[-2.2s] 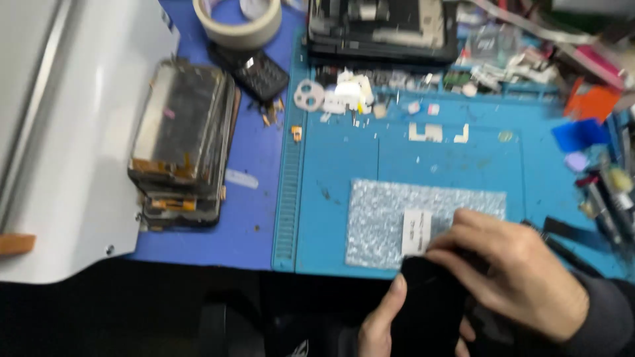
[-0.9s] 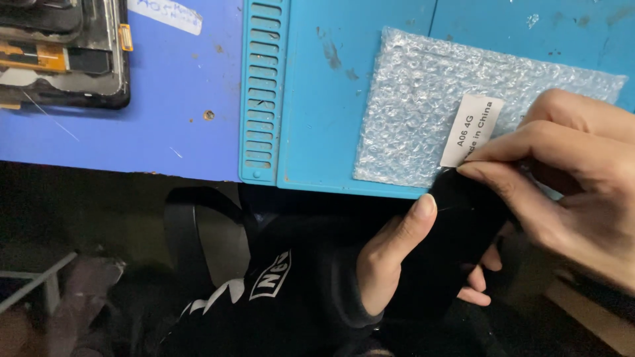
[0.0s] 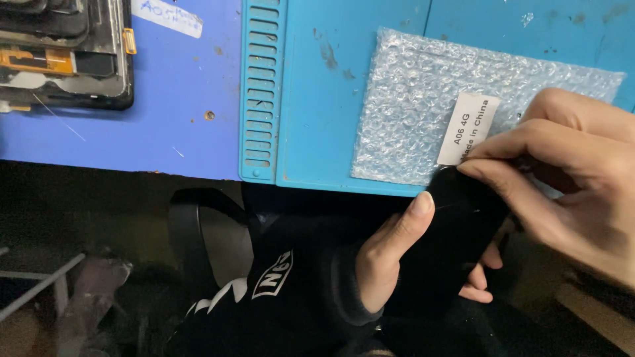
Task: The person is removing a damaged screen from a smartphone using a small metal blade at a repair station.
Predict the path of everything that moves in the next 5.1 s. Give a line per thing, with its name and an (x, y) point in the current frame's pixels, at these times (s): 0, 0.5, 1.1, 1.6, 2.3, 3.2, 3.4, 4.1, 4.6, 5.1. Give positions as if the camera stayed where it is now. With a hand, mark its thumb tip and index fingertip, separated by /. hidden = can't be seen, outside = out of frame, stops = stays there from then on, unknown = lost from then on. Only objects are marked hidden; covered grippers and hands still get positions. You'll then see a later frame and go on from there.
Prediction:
left hand: (416, 194)/(481, 238) (417, 193)/(479, 241) (418, 191)/(489, 233) (419, 190)/(492, 230) (419, 193)/(483, 243) (418, 195)/(481, 246) (416, 196)/(484, 239) (419, 190)/(487, 234) (417, 194)/(486, 236) (420, 190)/(491, 232)

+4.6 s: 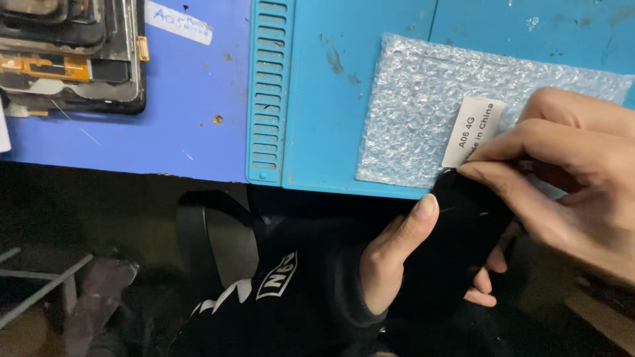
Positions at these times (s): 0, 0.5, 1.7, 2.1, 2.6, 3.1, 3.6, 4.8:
small metal razor blade: hidden hidden (504, 168) (502, 159) (537, 156) (505, 169) (503, 167) (498, 166)
right hand: (480, 173)/(479, 157) (483, 175)/(482, 164) (528, 179)/(515, 129) (510, 180)/(496, 139) (555, 160)/(551, 145) (516, 171)/(513, 164) (518, 174)/(513, 163) (510, 171)/(507, 161)

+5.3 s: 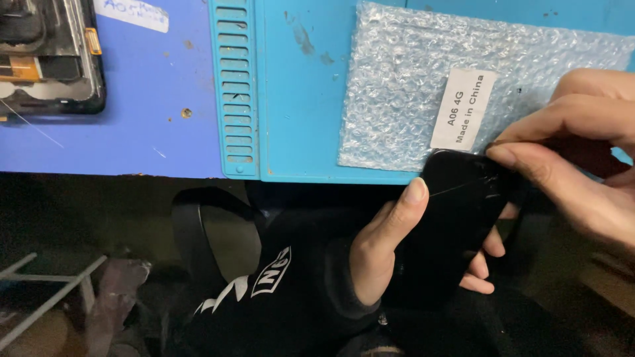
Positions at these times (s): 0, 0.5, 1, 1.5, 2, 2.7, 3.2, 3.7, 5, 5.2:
small metal razor blade: (489, 148) (485, 148) (483, 146) (483, 147) (462, 142) (452, 142) (448, 142) (451, 140) (466, 147) (480, 150)
right hand: (501, 157)/(498, 145) (501, 155)/(497, 146) (497, 158)/(493, 146) (495, 156)/(493, 146) (476, 146)/(470, 141) (463, 146)/(460, 136) (466, 149)/(461, 137) (468, 146)/(462, 129) (482, 153)/(476, 142) (499, 161)/(494, 148)

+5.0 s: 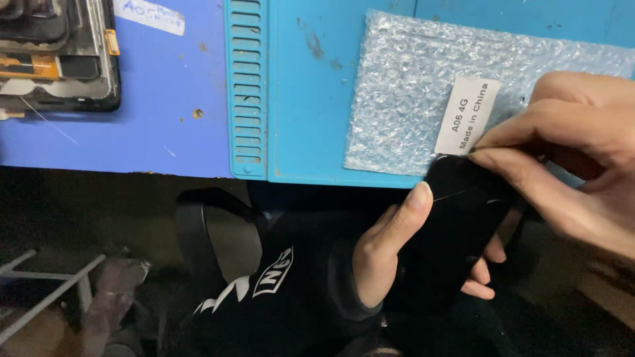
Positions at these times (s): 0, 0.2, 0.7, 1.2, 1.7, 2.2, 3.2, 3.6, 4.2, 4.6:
small metal razor blade: (472, 152) (487, 155) (487, 155) (499, 156) (498, 157) (495, 159) (501, 158) (500, 157) (499, 162) (482, 158)
right hand: (488, 158)/(483, 147) (505, 166)/(500, 153) (503, 163)/(496, 153) (509, 167)/(507, 151) (508, 169)/(506, 154) (507, 169)/(506, 153) (514, 161)/(507, 155) (514, 164)/(507, 154) (511, 171)/(507, 157) (495, 165)/(492, 154)

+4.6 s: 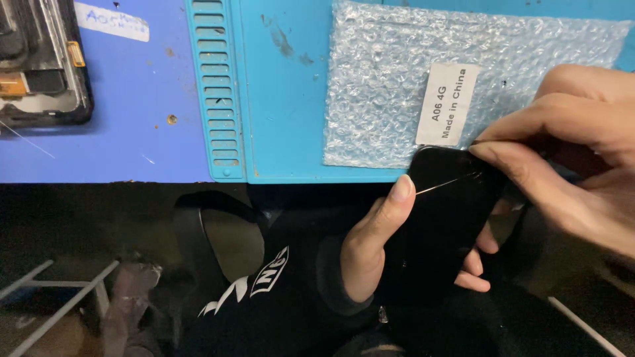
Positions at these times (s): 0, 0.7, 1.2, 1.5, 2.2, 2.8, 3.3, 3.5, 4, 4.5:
black smartphone with cracked screen: (439, 232) (438, 233) (437, 233) (437, 233) (438, 232) (435, 233) (436, 230) (435, 232) (431, 232) (422, 228)
small metal razor blade: (473, 145) (497, 148) (476, 144) (467, 141) (443, 136) (479, 144) (445, 136) (467, 139) (449, 137) (505, 131)
left hand: (399, 176)/(477, 215) (398, 174)/(489, 209) (399, 172)/(490, 209) (395, 173)/(481, 211) (400, 174)/(485, 199) (398, 175)/(489, 207) (399, 175)/(482, 207) (404, 173)/(483, 212) stops
right hand: (487, 151)/(483, 140) (511, 162)/(510, 148) (493, 155)/(491, 143) (482, 146)/(481, 136) (460, 145)/(455, 130) (495, 161)/(494, 143) (457, 137)/(454, 125) (480, 148)/(476, 133) (465, 139)/(462, 124) (520, 140)/(500, 124)

